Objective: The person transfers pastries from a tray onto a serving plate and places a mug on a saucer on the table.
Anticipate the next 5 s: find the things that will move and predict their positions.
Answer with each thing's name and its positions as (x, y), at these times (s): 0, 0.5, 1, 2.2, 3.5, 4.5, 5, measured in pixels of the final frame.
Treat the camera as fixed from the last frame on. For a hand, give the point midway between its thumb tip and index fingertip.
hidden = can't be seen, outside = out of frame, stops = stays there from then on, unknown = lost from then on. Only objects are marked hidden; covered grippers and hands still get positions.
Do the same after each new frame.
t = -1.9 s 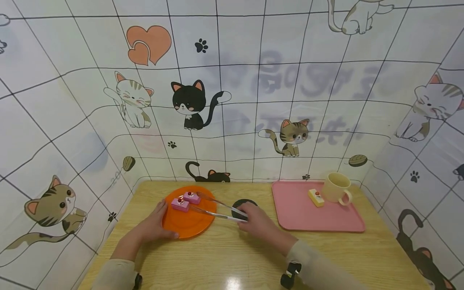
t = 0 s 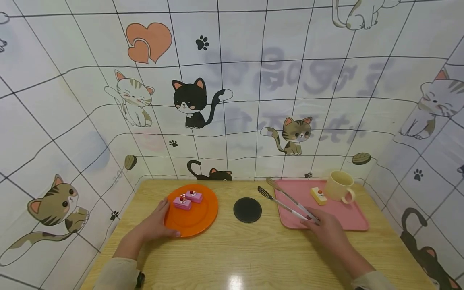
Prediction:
metal tongs: (290, 203) (307, 204) (322, 206) (342, 213) (341, 214) (334, 212) (324, 210)
yellow pastry: (319, 195) (319, 195) (319, 195) (319, 195) (320, 195) (314, 193) (303, 191)
right hand: (305, 215) (321, 216) (336, 217) (357, 224) (357, 229) (351, 228) (341, 225)

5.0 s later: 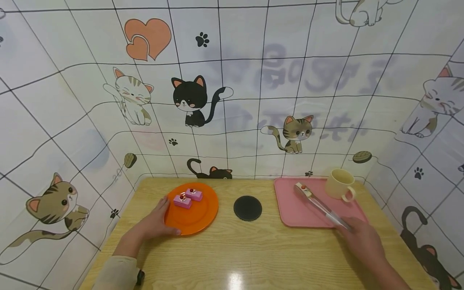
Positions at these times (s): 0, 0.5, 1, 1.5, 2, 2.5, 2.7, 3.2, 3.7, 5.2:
metal tongs: (325, 209) (315, 208) (305, 208) (295, 208) (285, 209) (273, 208) (267, 209) (251, 211) (241, 211) (220, 212)
yellow pastry: (304, 190) (293, 190) (283, 192) (273, 193) (261, 195) (249, 197) (244, 198) (228, 204) (218, 206) (196, 211)
right hand: (341, 223) (331, 222) (322, 221) (314, 220) (302, 219) (289, 218) (286, 218) (272, 215) (261, 215) (238, 215)

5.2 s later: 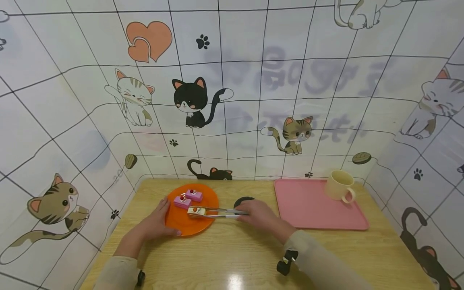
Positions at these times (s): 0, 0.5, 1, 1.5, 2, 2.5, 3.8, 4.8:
metal tongs: (220, 213) (215, 212) (210, 214) (208, 214) (208, 214) (209, 211) (237, 216) (270, 224)
yellow pastry: (196, 212) (191, 212) (187, 214) stops
right hand: (238, 216) (233, 215) (228, 216) (227, 216) (226, 217) (227, 213) (254, 221) (287, 229)

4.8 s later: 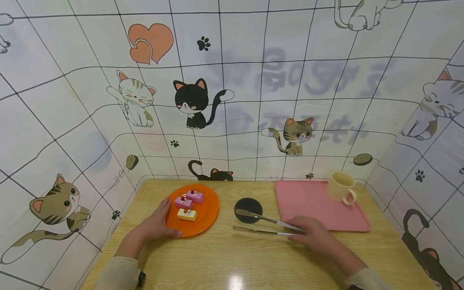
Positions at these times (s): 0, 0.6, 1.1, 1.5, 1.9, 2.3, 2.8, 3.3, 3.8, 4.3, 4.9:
metal tongs: (270, 226) (283, 230) (293, 233) (299, 235) (304, 237) (309, 238) (314, 239) (317, 239) (318, 240) (318, 240) (322, 240)
right hand: (288, 231) (301, 235) (312, 238) (319, 240) (325, 242) (330, 243) (333, 243) (336, 243) (337, 243) (338, 242) (340, 230)

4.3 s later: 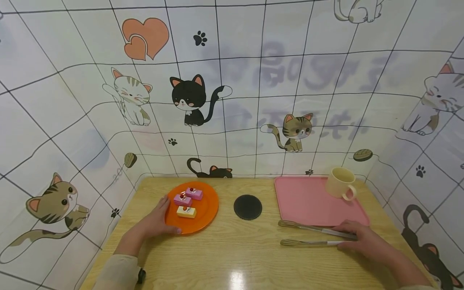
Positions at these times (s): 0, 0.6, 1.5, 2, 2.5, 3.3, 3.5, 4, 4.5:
right hand: (337, 239) (339, 227) (358, 197) (357, 192) (354, 190) (355, 191) (355, 192) (355, 193) (351, 192)

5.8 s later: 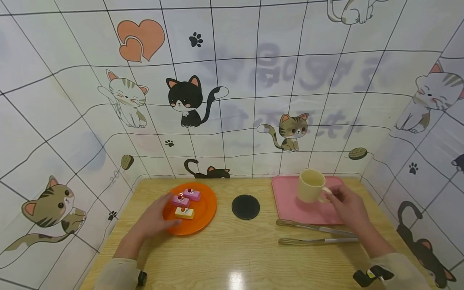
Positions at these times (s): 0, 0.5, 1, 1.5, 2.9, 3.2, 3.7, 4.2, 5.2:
pale yellow mug: (310, 186) (304, 187) (298, 188) (293, 188) (278, 192) (276, 193) (273, 193) (268, 190) (254, 195)
left hand: (181, 208) (193, 204) (205, 203) (218, 203) (244, 209) stops
right hand: (329, 193) (323, 193) (318, 194) (312, 194) (297, 196) (295, 197) (292, 197) (286, 196) (271, 199)

